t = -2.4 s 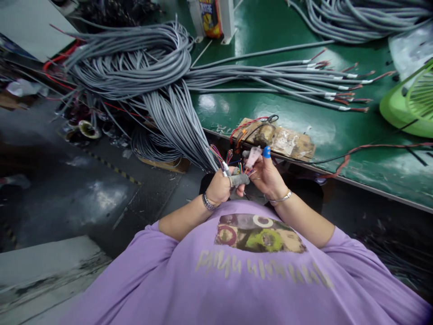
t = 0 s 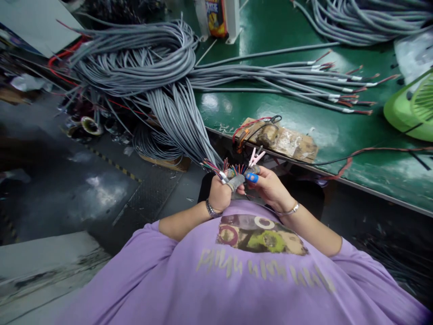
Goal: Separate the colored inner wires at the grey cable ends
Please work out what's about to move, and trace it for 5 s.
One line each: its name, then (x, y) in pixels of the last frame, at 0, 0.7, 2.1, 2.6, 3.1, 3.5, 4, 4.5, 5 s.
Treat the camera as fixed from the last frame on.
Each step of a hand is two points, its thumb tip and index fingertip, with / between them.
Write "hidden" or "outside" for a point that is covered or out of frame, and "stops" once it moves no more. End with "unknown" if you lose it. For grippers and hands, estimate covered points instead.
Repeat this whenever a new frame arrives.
left hand: (244, 175)/(239, 184) (252, 171)/(245, 178) (251, 170)/(245, 178) (247, 173)/(243, 180) (247, 168)/(243, 174) (248, 169)/(242, 176) stops
right hand: (247, 176)/(251, 178) (265, 146)/(250, 159) (263, 145)/(255, 154) (269, 145)/(255, 156) (267, 144)/(255, 156) (262, 144)/(252, 154) stops

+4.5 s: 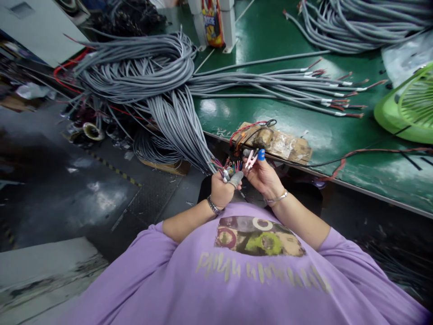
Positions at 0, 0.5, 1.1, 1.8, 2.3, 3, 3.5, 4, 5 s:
left hand: (245, 171)/(238, 179) (245, 173)/(238, 181) (242, 175)/(236, 182) (244, 180)/(239, 181) (245, 187)/(244, 183) (246, 181)/(246, 178) (241, 184)/(239, 181) (237, 175)/(234, 176) (247, 198)/(250, 190)
right hand: (258, 146)/(251, 156) (257, 146)/(251, 156) (263, 147)/(248, 156) (245, 174)/(245, 176) (247, 174)/(248, 177) (260, 146)/(248, 159) (269, 149)/(256, 162) (266, 157)/(261, 168) (249, 188)/(252, 186)

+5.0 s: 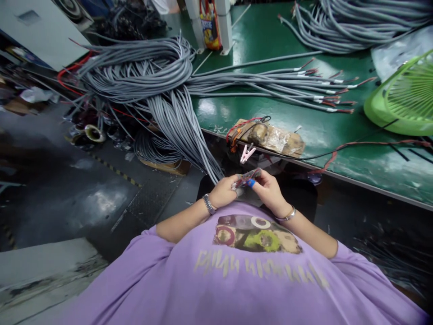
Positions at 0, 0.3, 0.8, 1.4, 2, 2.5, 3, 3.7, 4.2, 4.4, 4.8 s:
left hand: (244, 192)/(246, 185) (234, 177)/(236, 172) (238, 175)/(239, 173) (247, 185)/(240, 184) (245, 188)/(235, 186) (247, 189)/(236, 189) (241, 184)/(231, 184) (241, 177)/(234, 180) (240, 173)/(235, 181) stops
right hand: (245, 182)/(248, 179) (251, 180)/(251, 177) (236, 181)/(237, 185) (244, 175)/(243, 174) (238, 182)/(243, 180) (241, 183)/(245, 181) (238, 181)/(239, 179) (236, 176)/(240, 172) (237, 170)/(242, 172) (235, 170)/(238, 172) (235, 166)/(241, 171)

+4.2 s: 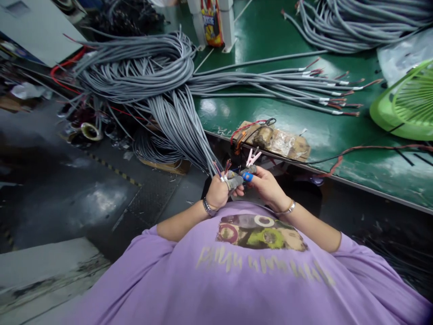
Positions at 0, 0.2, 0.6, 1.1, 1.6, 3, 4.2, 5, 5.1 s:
left hand: (245, 177)/(239, 185) (247, 180)/(241, 186) (246, 177)/(241, 183) (242, 173)/(237, 182) (242, 175)/(238, 181) (251, 176)/(242, 178) (242, 170)/(234, 171) (247, 176)/(239, 181) (247, 176)/(239, 181)
right hand: (243, 175)/(246, 176) (241, 175)/(243, 176) (241, 171)/(247, 175) (248, 173)/(244, 177) (243, 179)/(247, 181) (264, 143)/(247, 155) (262, 154)/(253, 162) stops

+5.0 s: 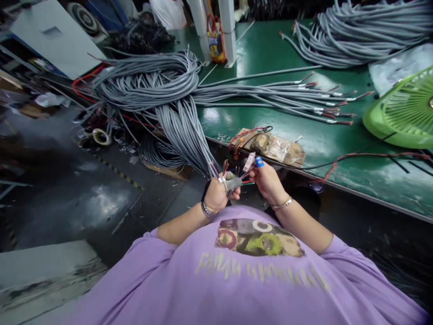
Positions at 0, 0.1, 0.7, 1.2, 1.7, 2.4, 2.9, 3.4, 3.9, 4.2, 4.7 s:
left hand: (243, 179)/(236, 184) (243, 179)/(237, 185) (246, 177)/(239, 184) (243, 182)/(236, 188) (244, 175)/(238, 181) (247, 175)/(241, 183) (243, 177)/(238, 184) (245, 174)/(238, 181) (245, 175)/(239, 185) (240, 181)/(236, 188) (249, 190)/(242, 193)
right hand: (257, 157)/(250, 166) (257, 157)/(249, 165) (255, 153)/(248, 162) (263, 150)/(248, 164) (254, 157)/(248, 167) (258, 150)/(246, 163) (258, 153)/(248, 161) (259, 152)/(241, 162) (258, 154)/(247, 163) (264, 161)/(245, 172) (243, 182)/(244, 182)

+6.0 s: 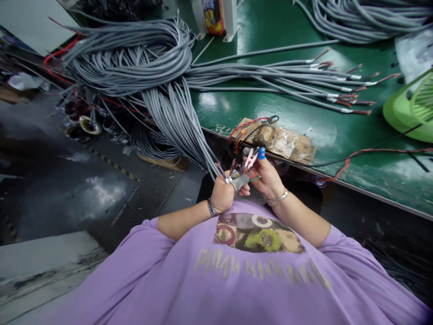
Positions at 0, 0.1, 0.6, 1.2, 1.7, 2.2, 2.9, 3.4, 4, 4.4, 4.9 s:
left hand: (249, 175)/(244, 184) (248, 175)/(244, 184) (244, 179)/(240, 184) (245, 170)/(241, 179) (245, 176)/(241, 181) (255, 191)/(246, 191) (254, 193)/(248, 194) (243, 176)/(240, 183) (238, 174)/(234, 181) (245, 179)/(240, 184) (246, 174)/(243, 179)
right hand: (261, 144)/(249, 156) (260, 145)/(249, 156) (268, 144)/(248, 158) (259, 147)/(249, 158) (264, 146)/(252, 157) (245, 180)/(246, 181) (245, 180)/(246, 182) (243, 175)/(247, 179) (246, 184)/(249, 186) (259, 156)/(248, 165) (263, 144)/(249, 161)

